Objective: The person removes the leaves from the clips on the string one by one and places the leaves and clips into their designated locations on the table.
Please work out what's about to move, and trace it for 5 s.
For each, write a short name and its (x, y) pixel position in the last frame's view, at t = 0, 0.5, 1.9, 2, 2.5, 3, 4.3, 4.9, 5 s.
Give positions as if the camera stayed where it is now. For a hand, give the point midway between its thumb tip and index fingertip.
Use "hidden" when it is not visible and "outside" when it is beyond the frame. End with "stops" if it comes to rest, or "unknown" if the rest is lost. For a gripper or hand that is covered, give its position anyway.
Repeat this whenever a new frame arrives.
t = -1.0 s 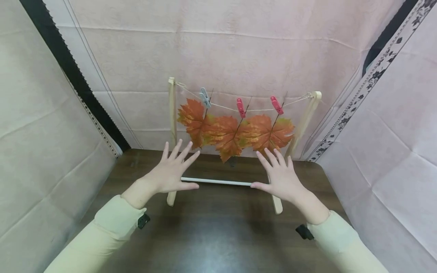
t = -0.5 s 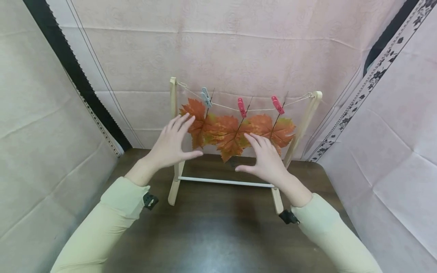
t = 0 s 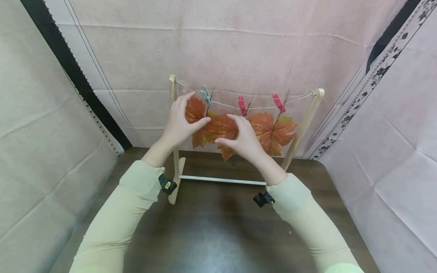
light blue clothespin: (206, 96) (206, 96) (206, 99) (206, 99) (206, 100) (207, 101) (197, 93) (190, 105) (189, 106)
orange maple leaf: (198, 120) (198, 120) (201, 127) (201, 127) (201, 129) (201, 131) (199, 137) (198, 150) (198, 152)
left hand: (201, 105) (203, 94) (203, 93) (203, 93) (201, 93) (202, 94) (191, 88) (183, 100) (182, 102)
right hand: (220, 127) (210, 111) (205, 111) (205, 112) (205, 113) (205, 116) (202, 124) (200, 139) (201, 142)

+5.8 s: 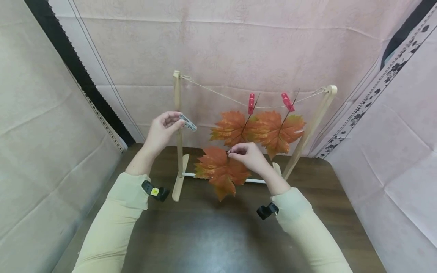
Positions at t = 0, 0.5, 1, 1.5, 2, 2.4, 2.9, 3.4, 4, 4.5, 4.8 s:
light blue clothespin: (189, 124) (188, 138) (181, 156) (175, 176) (168, 194) (167, 199) (167, 200) (170, 196) stops
orange maple leaf: (223, 171) (239, 178) (260, 190) (280, 209) (281, 219) (282, 225) stops
left hand: (182, 118) (183, 132) (175, 150) (169, 169) (163, 188) (162, 194) (162, 194) (160, 191) (165, 159) (185, 141) (200, 127)
right hand: (227, 155) (244, 160) (263, 169) (275, 187) (276, 201) (272, 205) (272, 202) (272, 198) (268, 180) (267, 163) (267, 152)

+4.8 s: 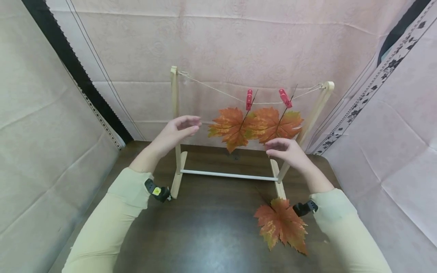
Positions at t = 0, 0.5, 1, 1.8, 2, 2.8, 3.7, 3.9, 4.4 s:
red clothespin: (249, 99) (249, 99) (249, 99) (249, 99) (249, 100) (249, 104) (245, 96) (242, 93) (235, 90)
orange maple leaf: (232, 127) (232, 127) (232, 127) (232, 127) (232, 127) (231, 133) (229, 139) (229, 139) (228, 143)
left hand: (198, 124) (224, 103) (240, 86) (250, 90) (251, 93) (251, 95) (235, 88) (232, 85) (227, 80)
right hand: (264, 148) (259, 128) (255, 112) (249, 109) (248, 110) (244, 116) (241, 121) (241, 122) (238, 125)

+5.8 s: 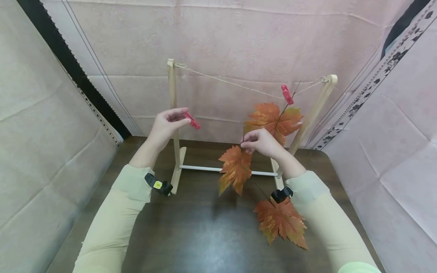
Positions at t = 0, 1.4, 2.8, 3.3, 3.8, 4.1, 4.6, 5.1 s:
red clothespin: (193, 121) (168, 163) (159, 195) stops
orange maple leaf: (236, 168) (264, 189) (288, 218) stops
left hand: (188, 115) (162, 156) (155, 191) (154, 186) (160, 162) (171, 152) (199, 128) (230, 109)
right hand: (239, 145) (266, 165) (282, 195) (282, 189) (286, 170) (291, 158) (293, 140) (293, 124)

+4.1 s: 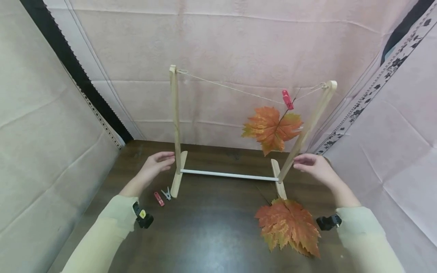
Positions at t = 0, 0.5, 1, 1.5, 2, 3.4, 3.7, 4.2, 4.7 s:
orange maple leaf: (273, 129) (273, 129) (273, 129) (273, 129) (273, 129) (270, 138) (271, 139) stops
left hand: (172, 156) (200, 133) (231, 113) (261, 97) (281, 86) (292, 98) stops
right hand: (292, 162) (294, 145) (293, 128) (290, 118) (285, 112) (280, 122) stops

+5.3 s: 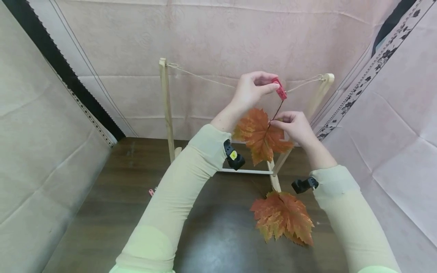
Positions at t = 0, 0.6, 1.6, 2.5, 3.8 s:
red clothespin: (280, 89) (268, 74) (222, 104) (184, 141) (144, 189)
orange maple leaf: (263, 136) (260, 139) (263, 160) (283, 184) (301, 214)
left hand: (276, 82) (261, 68) (216, 98) (177, 135) (140, 183)
right hand: (269, 122) (265, 125) (265, 146) (284, 168) (297, 197)

